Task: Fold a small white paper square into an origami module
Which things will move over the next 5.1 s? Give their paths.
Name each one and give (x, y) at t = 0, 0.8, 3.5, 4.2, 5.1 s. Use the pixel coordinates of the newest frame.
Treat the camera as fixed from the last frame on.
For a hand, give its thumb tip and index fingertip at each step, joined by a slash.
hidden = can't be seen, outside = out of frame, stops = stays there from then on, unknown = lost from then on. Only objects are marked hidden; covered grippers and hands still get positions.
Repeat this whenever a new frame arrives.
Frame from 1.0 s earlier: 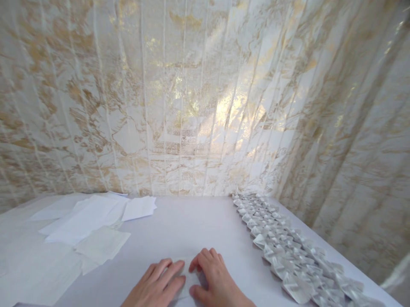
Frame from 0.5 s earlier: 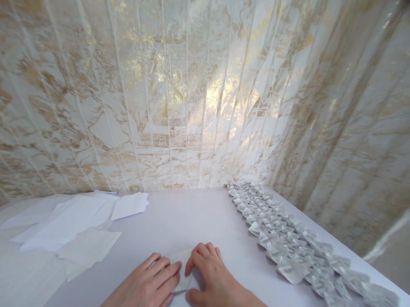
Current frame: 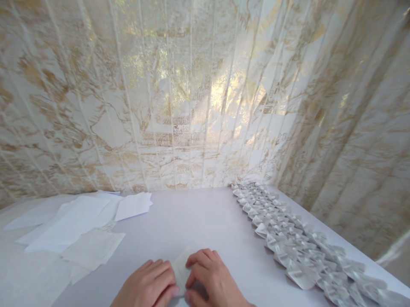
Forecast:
small folded white paper: (181, 275) (178, 274) (170, 273) (173, 269) hidden
left hand: (176, 281)/(172, 296) (169, 270)/(172, 283) (155, 299)/(154, 266) outside/(172, 281) unknown
right hand: (190, 297)/(187, 292) (189, 296)/(183, 299) (174, 304)/(176, 294) (168, 302)/(176, 296) unknown

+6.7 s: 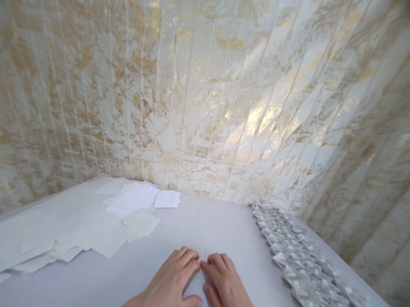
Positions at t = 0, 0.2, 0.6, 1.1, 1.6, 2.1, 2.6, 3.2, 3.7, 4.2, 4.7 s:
small folded white paper: (199, 275) (200, 272) (201, 273) (200, 265) (203, 270) (200, 273) (199, 269) (204, 274) (199, 250) (201, 271) (201, 276)
left hand: (194, 306)/(200, 276) (193, 289)/(200, 276) (194, 288)/(199, 276) (196, 273)/(199, 275) (198, 279)/(197, 281) (190, 272)/(190, 276) (188, 270)/(193, 265) (184, 275)/(206, 251) (193, 242)/(187, 250) unknown
right hand: (210, 287)/(198, 272) (211, 286)/(200, 269) (212, 287)/(201, 268) (208, 282)/(200, 268) (211, 280)/(206, 283) (209, 276)/(208, 279) (203, 277)/(205, 273) (228, 280)/(217, 260) unknown

